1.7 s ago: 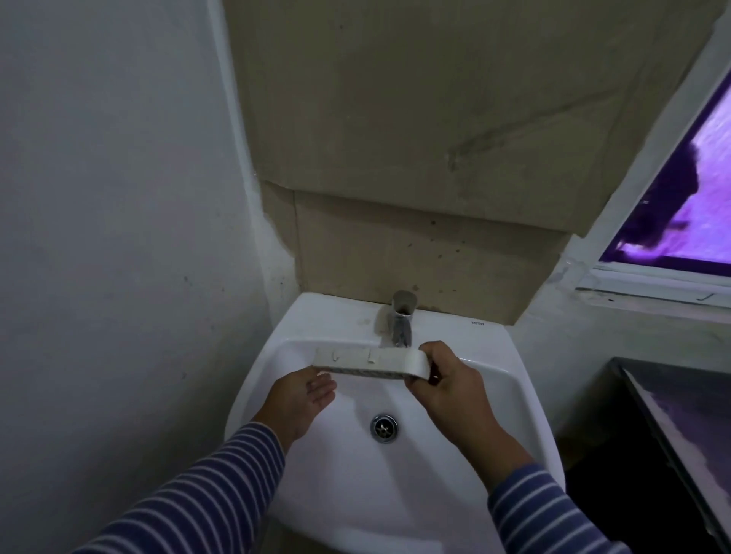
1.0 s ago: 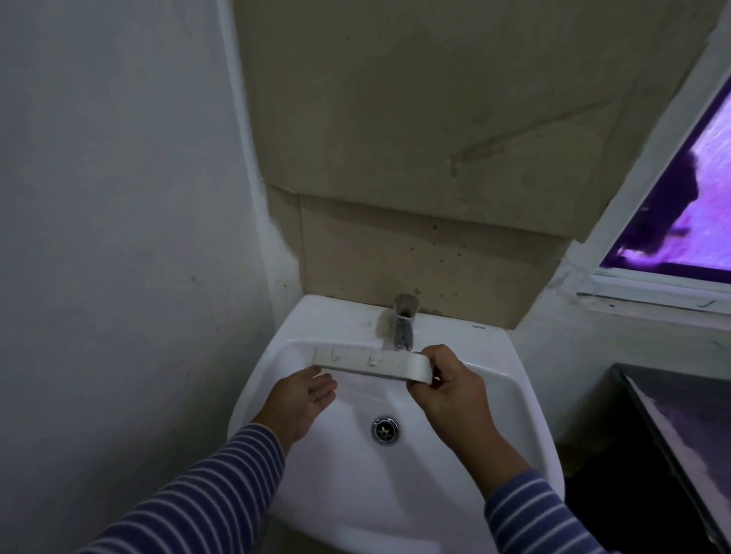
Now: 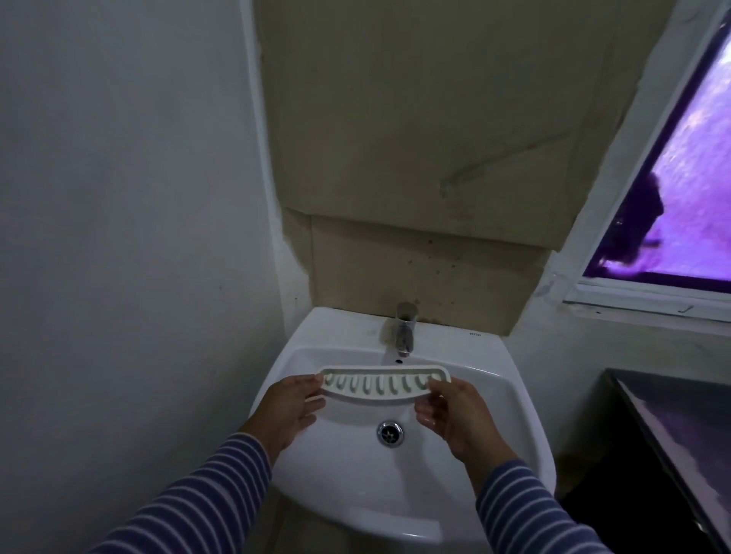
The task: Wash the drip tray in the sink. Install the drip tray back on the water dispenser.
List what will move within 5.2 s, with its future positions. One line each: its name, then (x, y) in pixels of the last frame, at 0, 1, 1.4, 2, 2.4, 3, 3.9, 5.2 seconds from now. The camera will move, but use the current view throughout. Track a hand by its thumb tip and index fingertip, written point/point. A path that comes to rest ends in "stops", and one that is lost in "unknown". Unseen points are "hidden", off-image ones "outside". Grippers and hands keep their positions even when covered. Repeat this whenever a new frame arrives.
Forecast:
white plastic drip tray: (384, 383) (469, 469) outside outside outside outside outside outside
left hand: (322, 376)/(326, 379) (385, 438)/(394, 433) outside outside outside outside outside outside
right hand: (427, 386)/(425, 389) (561, 503)/(558, 507) outside outside outside outside outside outside

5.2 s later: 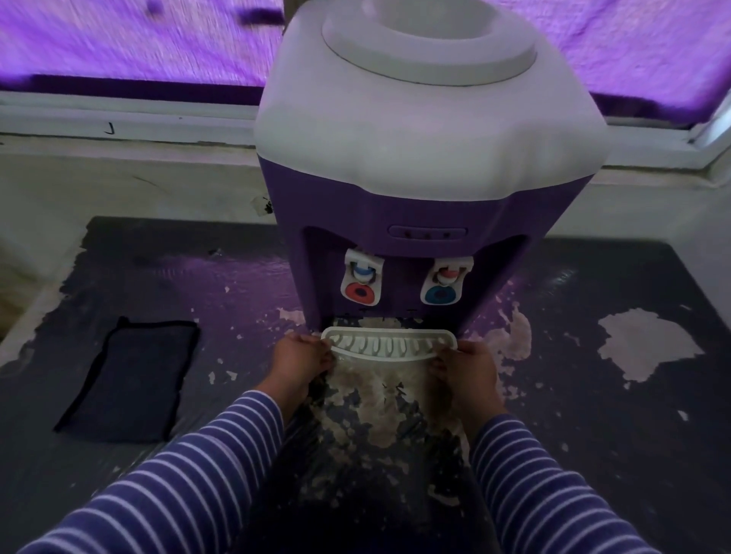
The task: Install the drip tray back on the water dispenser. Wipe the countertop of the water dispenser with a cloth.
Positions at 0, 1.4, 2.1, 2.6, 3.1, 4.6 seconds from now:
white plastic drip tray: (388, 344) (388, 330) stops
dark grey and purple cloth: (131, 380) (131, 380) (131, 380) (142, 376) (225, 380) (403, 355)
left hand: (327, 343)/(321, 343) (316, 347)/(324, 343) (141, 384)/(146, 373) (128, 387)/(121, 382) (208, 389)/(224, 370) (329, 335)/(332, 333)
right hand: (440, 344)/(443, 344) (419, 353)/(413, 351) (167, 392)/(168, 380) (127, 450)/(144, 413) (229, 412)/(273, 343) (401, 356)/(407, 344)

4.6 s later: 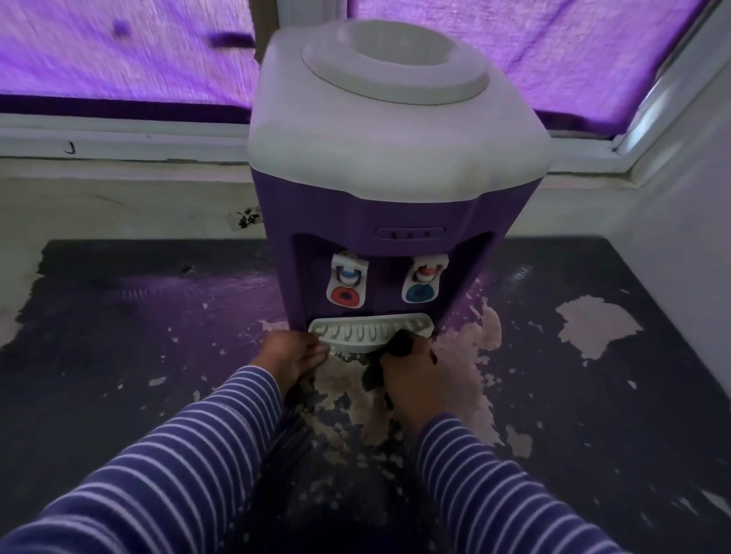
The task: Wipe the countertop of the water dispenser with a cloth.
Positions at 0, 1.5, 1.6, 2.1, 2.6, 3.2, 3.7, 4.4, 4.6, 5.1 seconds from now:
dark grey and purple cloth: (388, 354) (402, 347) (388, 354) (391, 356) (325, 366) (348, 372) (388, 344) (389, 324) (362, 328) (410, 341)
right hand: (387, 354)/(391, 344) (413, 337)/(421, 325) (394, 349)/(404, 330) (398, 342)/(403, 340) (331, 360)/(338, 345) (370, 364)/(369, 346) (395, 345)/(392, 320) (382, 330)/(381, 314) (331, 349)/(323, 338) (402, 353)/(398, 333)

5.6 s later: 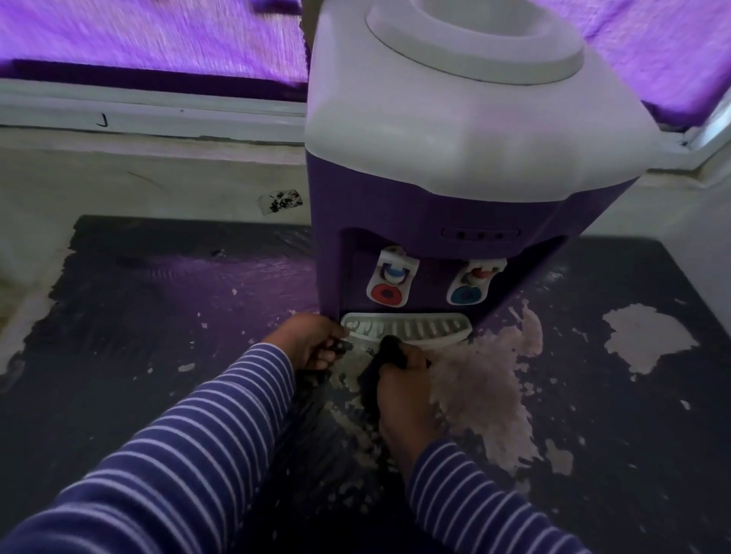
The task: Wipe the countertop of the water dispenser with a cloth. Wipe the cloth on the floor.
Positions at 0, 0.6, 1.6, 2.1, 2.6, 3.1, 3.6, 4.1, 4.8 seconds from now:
dark grey and purple cloth: (383, 366) (367, 347) (379, 331) (379, 356) (479, 367) (349, 365) (364, 386) (259, 405) outside
left hand: (352, 335)/(336, 338) (348, 334)/(339, 340) (352, 320)/(335, 311) (352, 336)/(334, 312) (354, 331)/(333, 310) (355, 332)/(330, 308) (311, 368)/(314, 375) (254, 389)/(271, 364) outside
right hand: (390, 368)/(391, 343) (350, 367)/(346, 355) (361, 359)/(354, 331) (356, 394)/(357, 375) (445, 372)/(452, 371) (306, 401)/(307, 366) (335, 410)/(340, 388) (257, 403)/(243, 358) outside

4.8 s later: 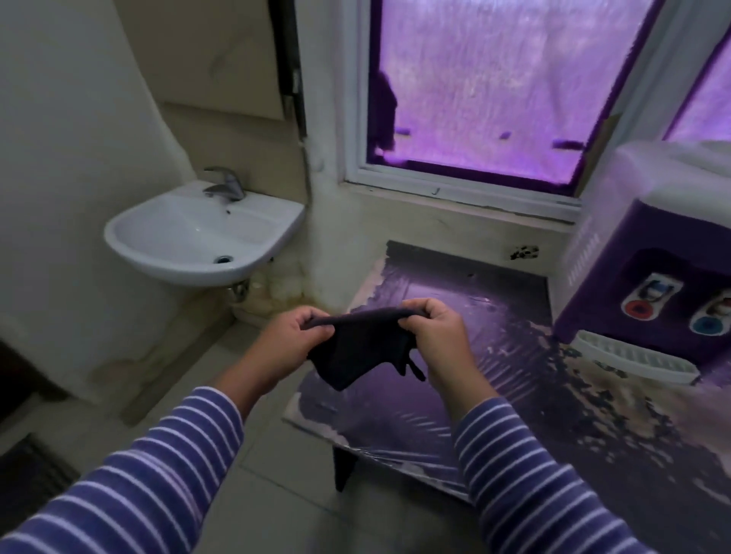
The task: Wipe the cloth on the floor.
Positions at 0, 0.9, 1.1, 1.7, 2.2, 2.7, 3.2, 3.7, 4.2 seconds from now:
dark grey and purple cloth: (363, 344) (214, 321) (180, 329) (156, 389) (228, 432) (236, 457) (240, 468) (216, 490) (255, 499)
left hand: (328, 331)/(334, 330) (182, 304)/(189, 301) (156, 310)/(163, 302) (158, 366)/(172, 364) (212, 419)/(214, 422) (210, 470)/(213, 476) (223, 485)/(232, 466) (213, 503)/(208, 486) (222, 513)/(242, 497)
right hand: (405, 324)/(398, 312) (240, 326)/(240, 318) (210, 336)/(210, 332) (171, 385)/(173, 378) (250, 433)/(250, 431) (255, 472)/(256, 466) (248, 498)/(251, 477) (222, 524)/(222, 510) (234, 506)/(252, 486)

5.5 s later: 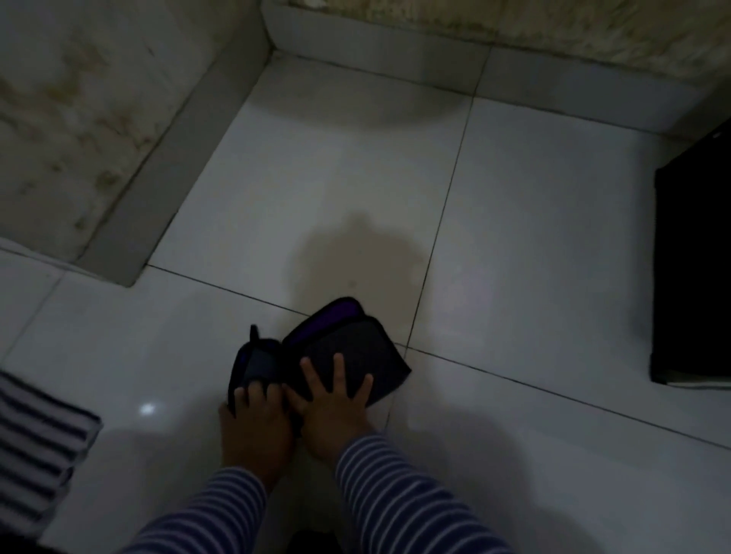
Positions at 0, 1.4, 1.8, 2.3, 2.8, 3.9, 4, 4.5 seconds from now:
dark grey and purple cloth: (320, 358) (537, 384) (493, 291) (322, 315) (373, 406) (508, 346) (505, 363) (414, 373)
left hand: (281, 424)/(269, 414) (474, 406)/(488, 363) (450, 304)/(443, 285) (305, 315)/(278, 302) (403, 438)/(378, 391) (523, 383)/(521, 331) (513, 397)/(515, 344) (363, 417)/(346, 392)
right hand: (299, 440)/(284, 383) (507, 398)/(514, 361) (469, 315)/(469, 278) (342, 368)/(333, 333) (417, 382)/(405, 372) (531, 395)/(528, 366) (522, 392)/(518, 356) (387, 422)/(370, 370)

